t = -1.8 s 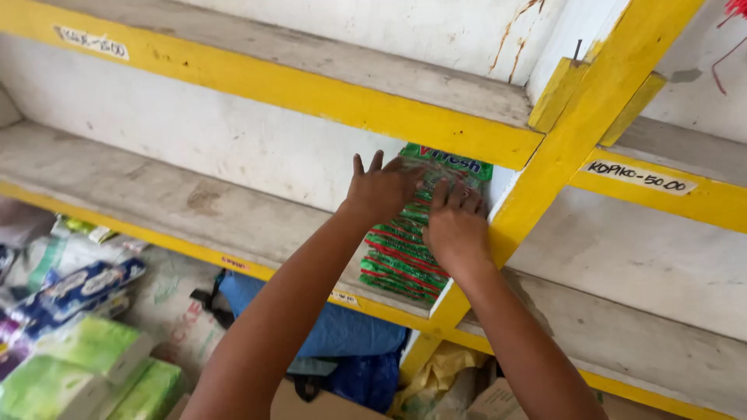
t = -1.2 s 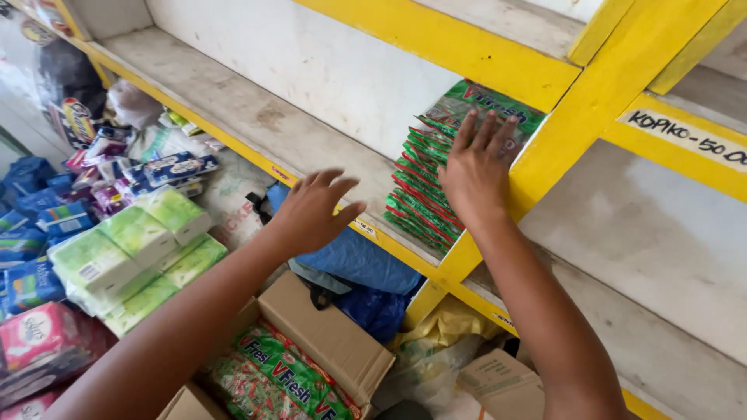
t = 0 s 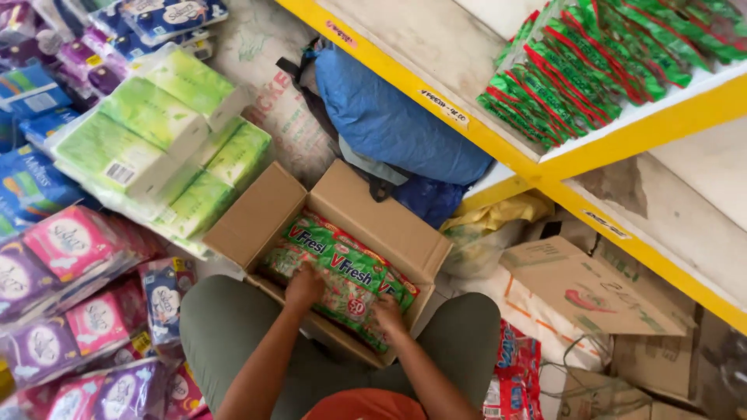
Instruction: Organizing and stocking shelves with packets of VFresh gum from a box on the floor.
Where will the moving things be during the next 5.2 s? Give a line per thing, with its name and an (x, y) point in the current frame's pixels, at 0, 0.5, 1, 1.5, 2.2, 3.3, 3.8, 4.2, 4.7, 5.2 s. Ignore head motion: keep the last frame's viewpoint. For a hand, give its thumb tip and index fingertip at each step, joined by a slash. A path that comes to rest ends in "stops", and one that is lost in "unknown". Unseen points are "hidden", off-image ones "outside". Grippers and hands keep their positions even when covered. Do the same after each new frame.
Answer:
green VFresh gum packet: (348, 287) (343, 294) (341, 286) (387, 208) outside outside outside outside stops
left hand: (327, 274)/(311, 265) (326, 291)/(316, 298) (334, 272)/(323, 273) (376, 213)/(383, 206) outside outside outside (487, 40)/(484, 28) (272, 240)/(249, 224) (266, 252)/(262, 251)
right hand: (368, 306)/(373, 299) (354, 316)/(373, 292) (356, 314)/(348, 274) (410, 267)/(416, 237) (650, 65)/(666, 2) (580, 10)/outside (582, 7)/outside (538, 87)/(595, 18) (328, 270)/(324, 265) (304, 268)/(304, 268)

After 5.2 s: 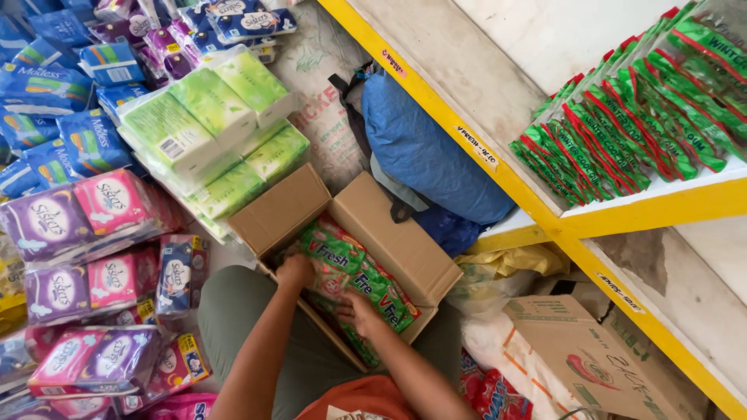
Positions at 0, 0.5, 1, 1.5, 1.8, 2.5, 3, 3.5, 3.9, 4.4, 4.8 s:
green VFresh gum packet: (328, 262) (340, 276) (386, 241) (716, 86) outside outside outside outside outside outside outside
left hand: (308, 266)/(303, 262) (317, 282)/(313, 277) (351, 260)/(336, 221) (627, 124)/(635, 68) (735, 54)/outside outside outside outside outside (504, 148)/(488, 114) (362, 301)/(353, 299)
right hand: (342, 291)/(341, 290) (352, 296)/(352, 290) (430, 284)/(436, 255) (729, 190)/(730, 159) outside outside outside (721, 101)/outside (718, 106)/outside (537, 242)/(581, 196) (389, 321)/(391, 303)

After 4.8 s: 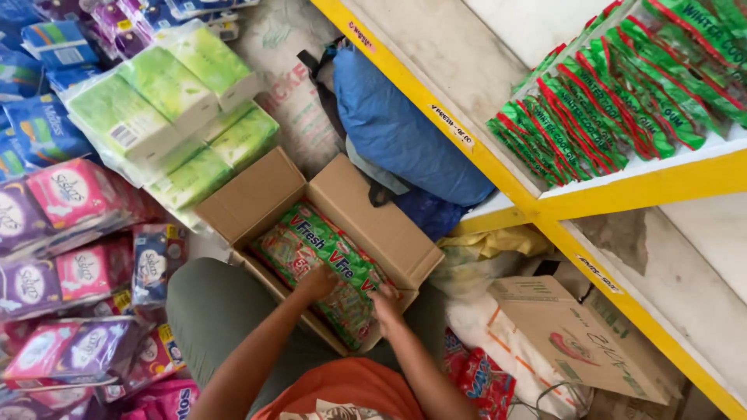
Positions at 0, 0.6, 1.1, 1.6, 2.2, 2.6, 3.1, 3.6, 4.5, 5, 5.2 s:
green VFresh gum packet: (354, 300) (357, 291) (326, 242) (326, 251) (611, 190) outside outside outside outside outside outside
left hand: (339, 275)/(331, 274) (351, 292)/(345, 284) (327, 259)/(314, 248) (326, 252)/(320, 241) (464, 185)/(459, 143) (693, 49)/outside outside outside outside (723, 60)/outside (498, 159)/(505, 138)
right hand: (366, 293)/(368, 277) (348, 310)/(354, 281) (327, 310)/(359, 265) (330, 296)/(353, 250) (552, 205)/(547, 171) outside outside (728, 59)/outside (687, 71)/outside (628, 155)/outside (473, 234)/(501, 198)

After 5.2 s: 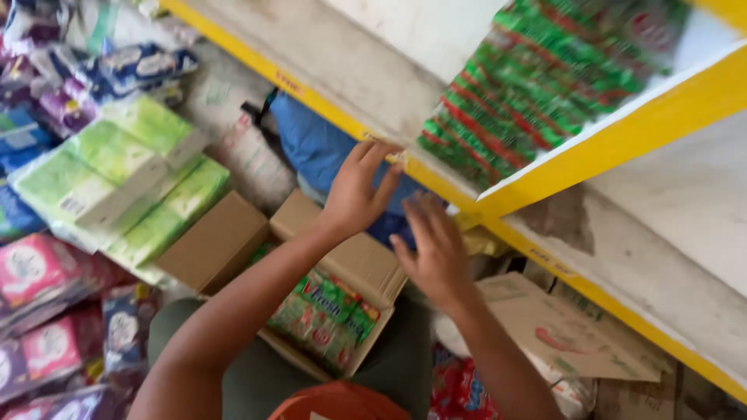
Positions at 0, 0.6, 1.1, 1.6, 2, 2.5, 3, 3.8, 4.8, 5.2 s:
green VFresh gum packet: (324, 313) (325, 310) (319, 307) (342, 274) (339, 276) (408, 119) outside outside outside (579, 16)
left hand: (396, 168)/(398, 150) (304, 298)/(290, 286) (301, 299)/(295, 299) (328, 277)/(331, 272) (333, 278)/(335, 271) (382, 141)/(381, 111) (506, 14)/outside outside outside (435, 109)/(443, 66)
right hand: (395, 237)/(409, 201) (337, 319)/(340, 316) (342, 318)/(340, 316) (355, 300)/(382, 266) (369, 295)/(354, 268) (455, 153)/(434, 122) (599, 6)/outside (592, 19)/outside (575, 36)/outside (455, 184)/(475, 130)

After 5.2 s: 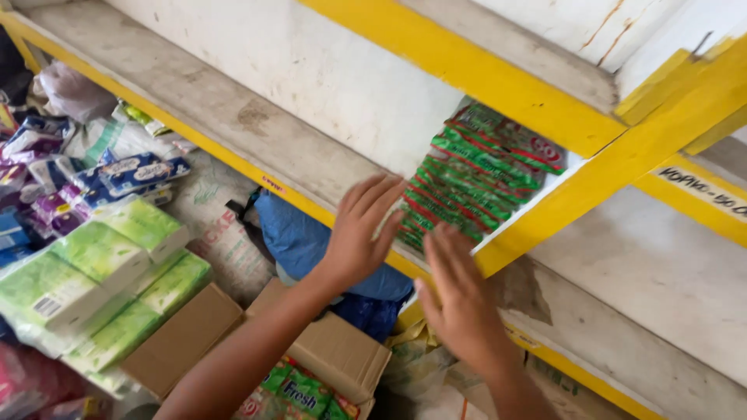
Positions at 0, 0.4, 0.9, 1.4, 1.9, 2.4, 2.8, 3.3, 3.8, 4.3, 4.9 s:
green VFresh gum packet: hidden (245, 358) (254, 370) (265, 381) (284, 386) (284, 373) (306, 337) (420, 163) (485, 132) (495, 119) (491, 113)
left hand: (398, 216)/(401, 185) (262, 348)/(262, 343) (250, 380)/(221, 363) (249, 380)/(235, 382) (273, 377)/(274, 382) (280, 380)/(281, 371) (273, 333)/(283, 316) (372, 160)/(382, 139) (472, 136)/(457, 127) (469, 98)/(467, 86) (482, 79)/(483, 63)
right hand: (417, 280)/(430, 235) (321, 390)/(314, 376) (292, 409)/(287, 407) (295, 400)/(293, 400) (303, 398)/(306, 392) (299, 405)/(295, 363) (331, 356)/(312, 333) (468, 205)/(447, 183) (536, 159)/(535, 114) (528, 150)/(541, 111) (504, 155)/(539, 114)

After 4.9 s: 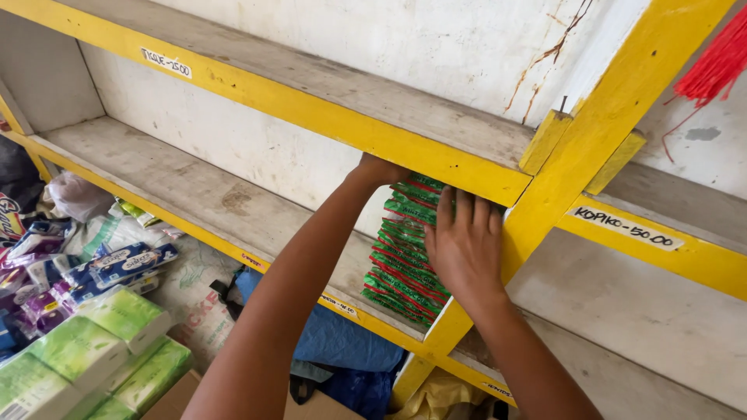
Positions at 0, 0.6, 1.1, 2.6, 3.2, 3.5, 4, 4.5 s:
green VFresh gum packet: (430, 187) (444, 194) (455, 183) (481, 158) stops
green VFresh gum packet: hidden hidden hidden outside outside outside (243, 391) (256, 325)
left hand: (418, 159)/(419, 146) (436, 169)/(435, 157) (400, 148)/(410, 148) outside outside outside (230, 394)/(239, 381) (244, 330)/(247, 304)
right hand: (427, 227)/(447, 190) (421, 235)/(443, 196) (411, 250)/(434, 208) outside outside outside (294, 402)/(274, 371) (312, 407)/(331, 347)

